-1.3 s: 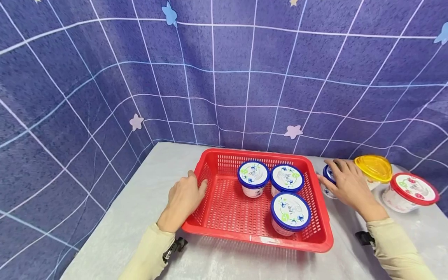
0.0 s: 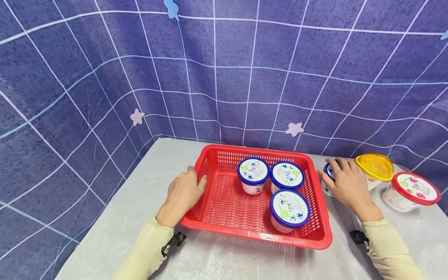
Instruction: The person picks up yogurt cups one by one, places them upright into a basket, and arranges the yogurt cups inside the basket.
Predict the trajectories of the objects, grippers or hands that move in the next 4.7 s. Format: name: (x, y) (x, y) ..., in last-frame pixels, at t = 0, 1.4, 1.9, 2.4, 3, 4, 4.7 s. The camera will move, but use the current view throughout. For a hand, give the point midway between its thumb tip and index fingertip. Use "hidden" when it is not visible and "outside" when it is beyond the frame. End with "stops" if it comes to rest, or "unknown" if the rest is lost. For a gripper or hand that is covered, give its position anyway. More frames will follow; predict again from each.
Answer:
yogurt cup with blue-rimmed lid: (334, 178) (340, 169) (342, 166) (346, 167) (335, 173) (305, 179) (276, 181)
right hand: (319, 167) (327, 157) (329, 155) (331, 155) (320, 161) (291, 172) (261, 175)

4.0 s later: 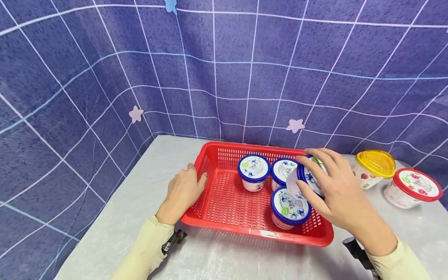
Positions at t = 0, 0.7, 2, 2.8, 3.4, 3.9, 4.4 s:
yogurt cup with blue-rimmed lid: (307, 177) (278, 179) (246, 189) (247, 197) (249, 200) stops
right hand: (293, 169) (262, 173) (226, 190) (228, 199) (230, 205) (230, 209) (227, 210)

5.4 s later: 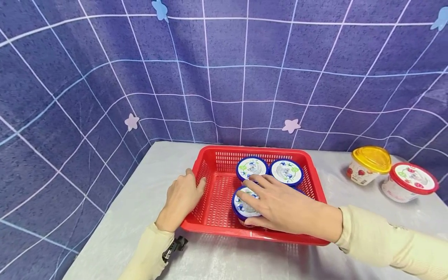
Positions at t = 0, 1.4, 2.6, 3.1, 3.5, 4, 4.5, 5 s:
right hand: (236, 207) (326, 180) (397, 163) (391, 167) (385, 166) (389, 166) (397, 171) (394, 164)

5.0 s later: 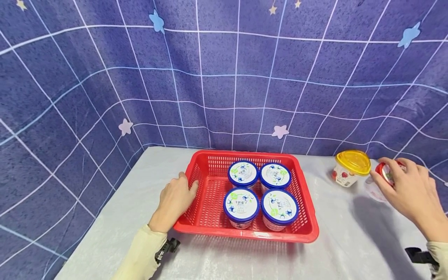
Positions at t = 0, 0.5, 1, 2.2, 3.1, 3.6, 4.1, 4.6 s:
yogurt cup with red-rimmed lid: (386, 180) (363, 170) (341, 163) (274, 156) (240, 153) (221, 151) (209, 153) (206, 162)
right hand: (372, 167) (349, 160) (324, 157) (257, 155) (223, 156) (204, 154) (192, 157) (189, 157)

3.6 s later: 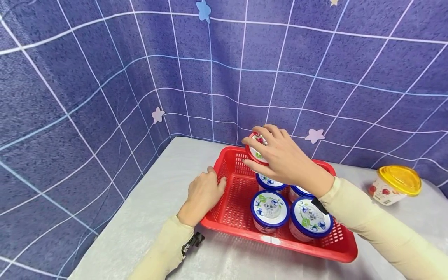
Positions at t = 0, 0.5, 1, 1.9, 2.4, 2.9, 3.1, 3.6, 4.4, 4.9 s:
yogurt cup with red-rimmed lid: (260, 151) (244, 152) (239, 160) (236, 169) (237, 171) (238, 174) stops
right hand: (240, 152) (225, 153) (221, 153) (217, 166) (218, 167) (221, 168) (221, 169) (230, 164) (275, 165) (299, 169)

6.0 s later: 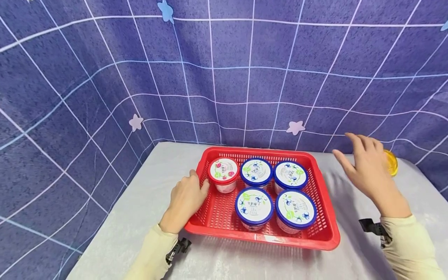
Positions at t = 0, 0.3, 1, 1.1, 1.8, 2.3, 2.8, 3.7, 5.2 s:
yogurt cup with yellow lid: (389, 164) (389, 164) (370, 167) (370, 167) (373, 173) (368, 164) (349, 157) (212, 188) (200, 207)
right hand: (336, 143) (352, 141) (354, 149) (355, 151) (364, 156) (365, 147) (347, 141) (206, 186) (189, 212)

